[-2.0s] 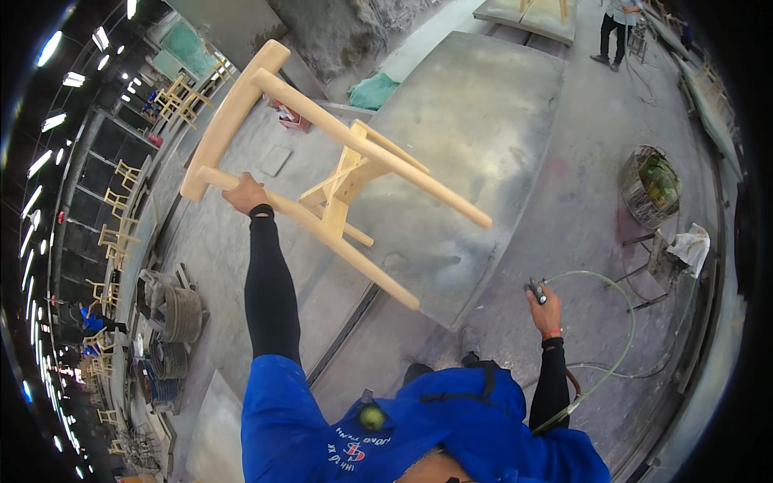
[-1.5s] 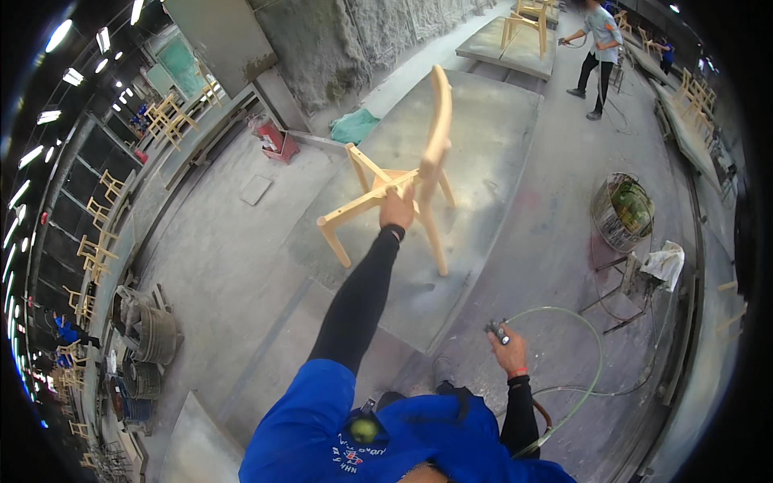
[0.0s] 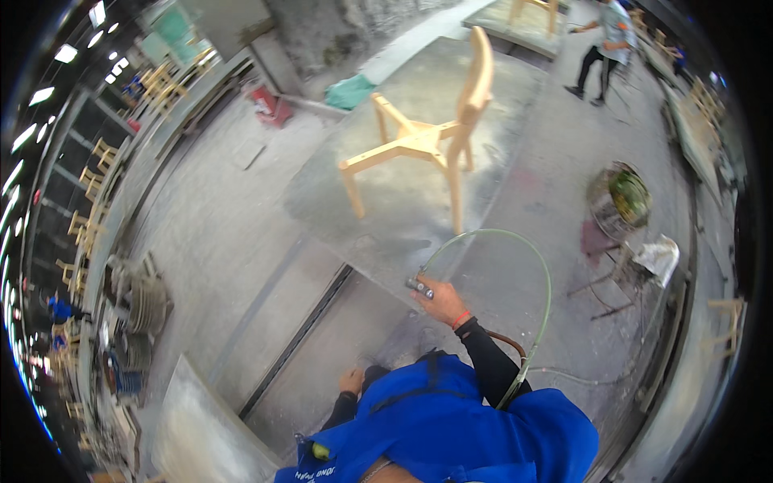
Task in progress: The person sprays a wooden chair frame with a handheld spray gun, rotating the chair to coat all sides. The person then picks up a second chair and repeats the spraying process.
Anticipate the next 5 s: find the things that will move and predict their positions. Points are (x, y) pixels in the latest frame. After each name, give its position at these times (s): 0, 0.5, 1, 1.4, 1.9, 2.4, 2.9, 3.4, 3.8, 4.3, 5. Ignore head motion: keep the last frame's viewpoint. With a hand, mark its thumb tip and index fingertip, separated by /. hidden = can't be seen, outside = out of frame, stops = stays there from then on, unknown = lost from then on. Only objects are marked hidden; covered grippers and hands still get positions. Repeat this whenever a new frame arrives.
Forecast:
metal spray gun with green hose: (419, 286) (531, 293) (528, 324) (546, 333) (489, 317) (354, 364) hidden hidden hidden hidden outside
left hand: (361, 369)/(361, 371) (362, 365)/(364, 368) (364, 362)/(364, 363) (357, 366)/(358, 367) (363, 381)/(362, 382) (354, 397)/(358, 398) (356, 473)/(364, 472) (400, 469)/(409, 468) outside outside outside
right hand: (412, 294)/(417, 278) (515, 311)/(539, 284) (511, 341)/(535, 315) (527, 350)/(559, 325) (482, 327)/(490, 302) (354, 375)/(351, 363) (328, 412)/(329, 402) (314, 433)/(314, 424) (295, 468)/(294, 459) outside outside

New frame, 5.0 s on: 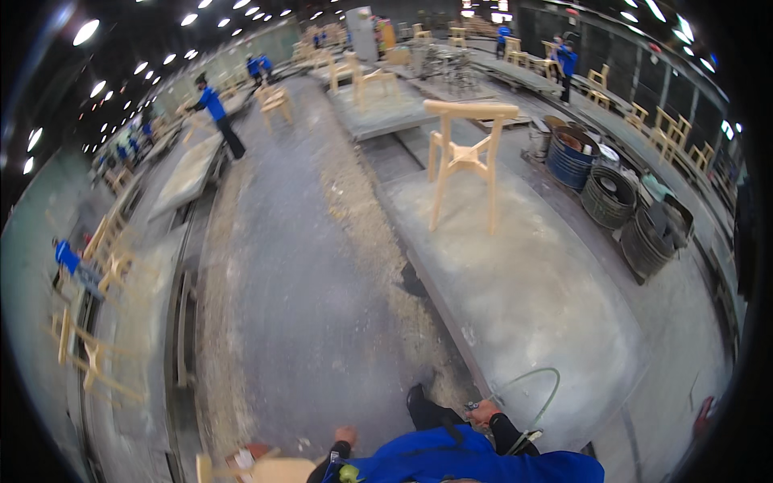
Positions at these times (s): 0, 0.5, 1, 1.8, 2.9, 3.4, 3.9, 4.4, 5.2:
wooden chair frame: (464, 156) (464, 156) (473, 159) (493, 175) (512, 189) (515, 194) (512, 194) (515, 195) (518, 200)
metal spray gun with green hose: (473, 407) (470, 336) (461, 351) (449, 337) (496, 270) (498, 228) (489, 226) (495, 254) (489, 250)
left hand: (357, 428)/(358, 430) (411, 262)/(408, 261) (499, 126)/(500, 114) (473, 153)/(467, 145) (501, 87)/(496, 92) (494, 93)/(502, 88) (499, 84)/(498, 90) (501, 86)/(500, 92) (503, 98)/(508, 92)
right hand: (466, 416)/(474, 421) (463, 338)/(467, 343) (453, 342)/(460, 351) (436, 333)/(448, 340) (487, 265)/(505, 270) (486, 227)/(508, 226) (477, 224)/(499, 225) (481, 250)/(507, 253) (474, 248)/(498, 247)

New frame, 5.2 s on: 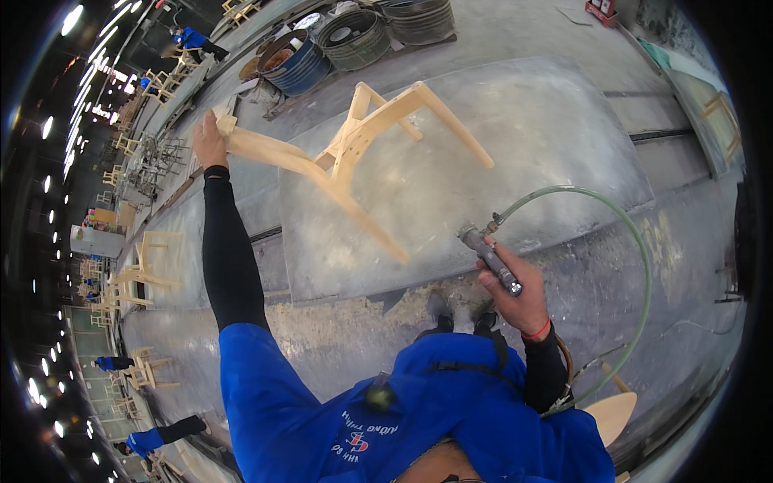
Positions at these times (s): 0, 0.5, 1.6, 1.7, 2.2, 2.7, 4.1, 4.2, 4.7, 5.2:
wooden chair frame: (345, 147) (351, 144) (362, 139) (358, 142) (367, 135) (372, 129) (374, 128) (371, 127) stops
metal spray gun with green hose: (488, 256) (488, 263) (505, 327) (510, 318) (544, 256) (556, 289) (504, 281) (503, 284) (493, 293) (481, 310)
left hand: (214, 120)/(210, 109) (224, 114)/(217, 100) (234, 104)/(229, 85) (231, 107)/(227, 86) (225, 93)/(227, 95) (242, 90)/(234, 93) (244, 81)/(249, 88) (247, 80)/(254, 84) (251, 80)/(262, 83) (249, 78)/(260, 81)
right hand: (477, 278)/(487, 239) (480, 289)/(485, 247) (500, 343)/(507, 312) (499, 331)/(508, 298) (526, 286)/(550, 240) (546, 293)/(559, 275) (497, 296)/(503, 264) (492, 302)/(499, 269) (483, 320)/(493, 274) (472, 357)/(494, 291)

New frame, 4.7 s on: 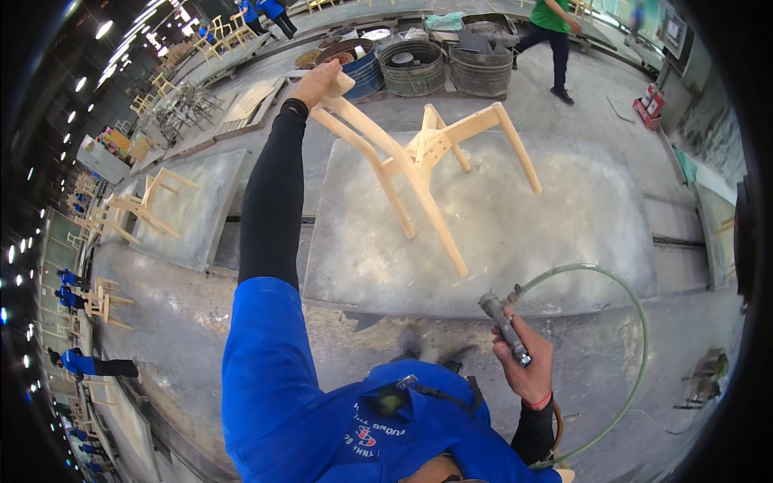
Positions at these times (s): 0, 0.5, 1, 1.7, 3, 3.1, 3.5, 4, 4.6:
wooden chair frame: (423, 150) (421, 151) (425, 150) (423, 153) (417, 154) (416, 153) (414, 146) (451, 166) (466, 180)
metal spray gun with green hose: (504, 325) (502, 331) (500, 358) (477, 363) (407, 297) (406, 298) (416, 314) (447, 318) (492, 366)
left hand: (337, 62)/(342, 70) (337, 59)/(341, 67) (338, 58)/(344, 63) (338, 60)/(344, 63) (341, 66)/(345, 64) (343, 63)/(347, 65) (360, 79)/(352, 80) (393, 120)/(383, 119) (350, 85)/(355, 74)
right hand: (489, 347)/(508, 309) (485, 373)/(516, 318) (479, 386)/(508, 347) (465, 371)/(479, 348) (401, 311)/(409, 282) (399, 313)/(408, 281) (403, 327)/(418, 298) (432, 325)/(457, 305) (477, 362)/(502, 343)

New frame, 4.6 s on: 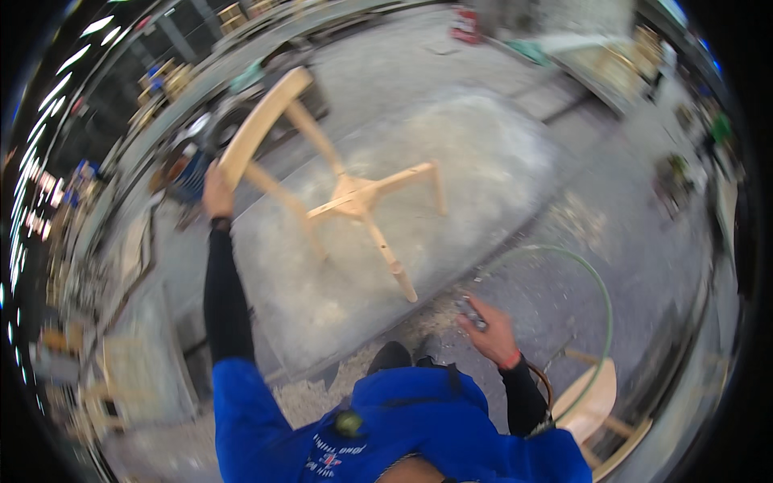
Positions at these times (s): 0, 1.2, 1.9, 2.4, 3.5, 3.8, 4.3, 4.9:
wooden chair frame: (353, 197) (329, 207) (336, 203) (340, 202) (349, 200) (349, 196) (345, 194) (332, 165)
metal spray gun with green hose: (471, 314) (395, 196) (386, 209) (364, 204) (379, 235) (386, 248) (448, 231) (431, 240)
left hand: (219, 174)/(217, 162) (323, 258)/(319, 258) (349, 285)/(336, 269) (352, 283)/(341, 269) (360, 279)/(347, 263) (364, 277)/(345, 266) (337, 270)/(324, 261) (278, 206)/(289, 206)
right hand: (458, 319)/(465, 294) (389, 217)/(403, 185) (374, 233)/(390, 194) (356, 233)/(366, 189) (375, 256)/(376, 220) (382, 265)/(383, 231) (438, 246)/(445, 217) (426, 255)/(429, 226)

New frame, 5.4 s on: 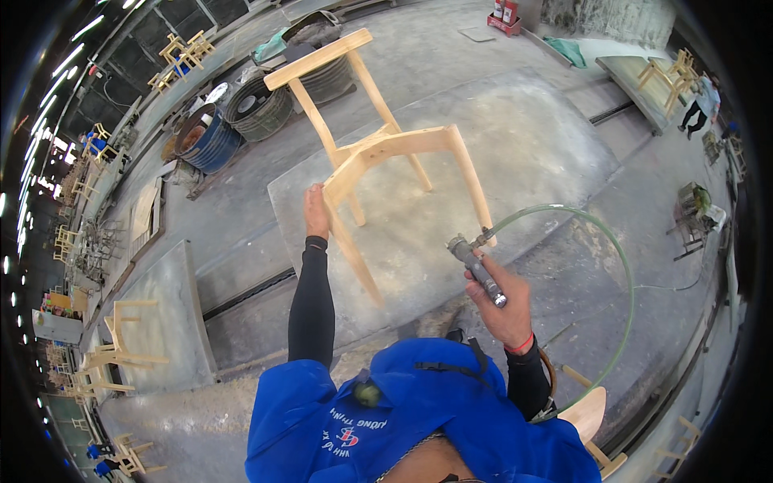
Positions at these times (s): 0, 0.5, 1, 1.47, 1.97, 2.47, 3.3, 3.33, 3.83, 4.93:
wooden chair frame: (368, 150) (370, 142) (380, 135) (385, 133) (389, 128) (393, 126) (400, 130) (400, 130) (405, 121) (411, 119)
metal spray gun with green hose: (477, 268) (535, 295) (502, 295) (544, 293) (557, 341) (508, 343) (491, 349) (489, 349) (508, 326) (560, 235)
left hand: (313, 188)/(323, 186) (320, 170)/(323, 170) (323, 160)/(327, 160) (328, 157)/(329, 159) (333, 149)/(331, 150) (349, 144)/(342, 145) (350, 122)/(352, 142) (349, 123)/(352, 142) (348, 123)/(352, 136) (330, 132)/(335, 148)
right hand: (466, 287)/(477, 252) (521, 308)/(539, 278) (490, 314)/(508, 280) (529, 310)/(553, 276) (549, 345)/(561, 329) (491, 361)/(509, 324) (474, 375)/(493, 337) (474, 374)/(494, 335) (498, 345)/(510, 312) (572, 247)/(552, 229)

